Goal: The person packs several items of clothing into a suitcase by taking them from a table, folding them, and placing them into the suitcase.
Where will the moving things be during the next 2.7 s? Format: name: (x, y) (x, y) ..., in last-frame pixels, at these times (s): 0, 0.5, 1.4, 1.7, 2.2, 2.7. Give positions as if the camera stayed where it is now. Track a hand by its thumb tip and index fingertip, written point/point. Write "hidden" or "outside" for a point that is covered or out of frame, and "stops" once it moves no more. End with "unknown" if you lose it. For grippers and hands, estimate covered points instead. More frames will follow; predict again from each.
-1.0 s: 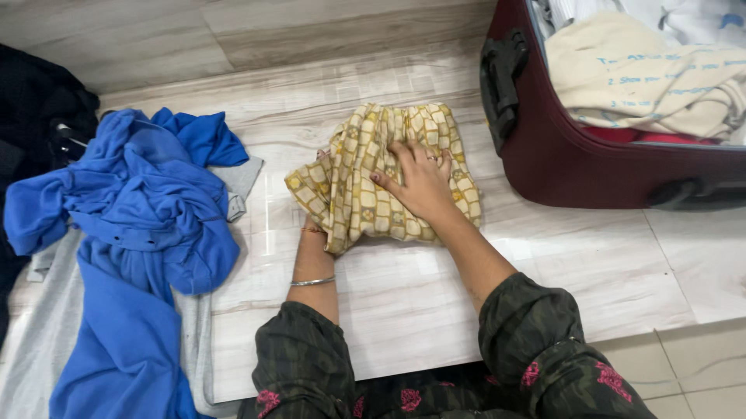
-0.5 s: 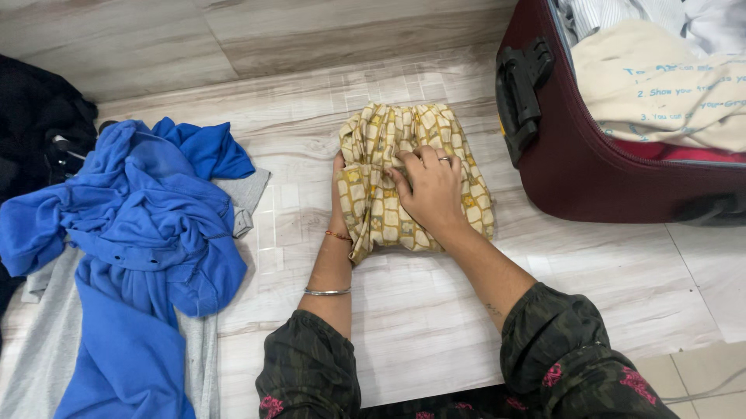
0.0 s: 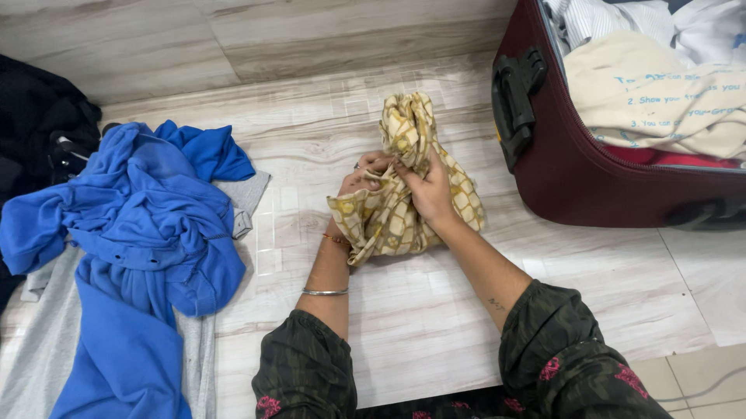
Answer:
yellow checkered garment: (406, 192) (416, 150) (347, 175) (343, 177) (353, 190) (356, 200)
left hand: (377, 177)/(387, 153) (349, 163)/(357, 156) (348, 158)/(337, 126) (407, 190)/(380, 152) (376, 168)/(392, 183) (246, 157)/(224, 157)
right hand: (400, 163)/(405, 145) (452, 146)/(433, 129) (430, 153)/(457, 119) (428, 143)/(462, 121) (404, 170)/(413, 142) (454, 149)/(481, 113)

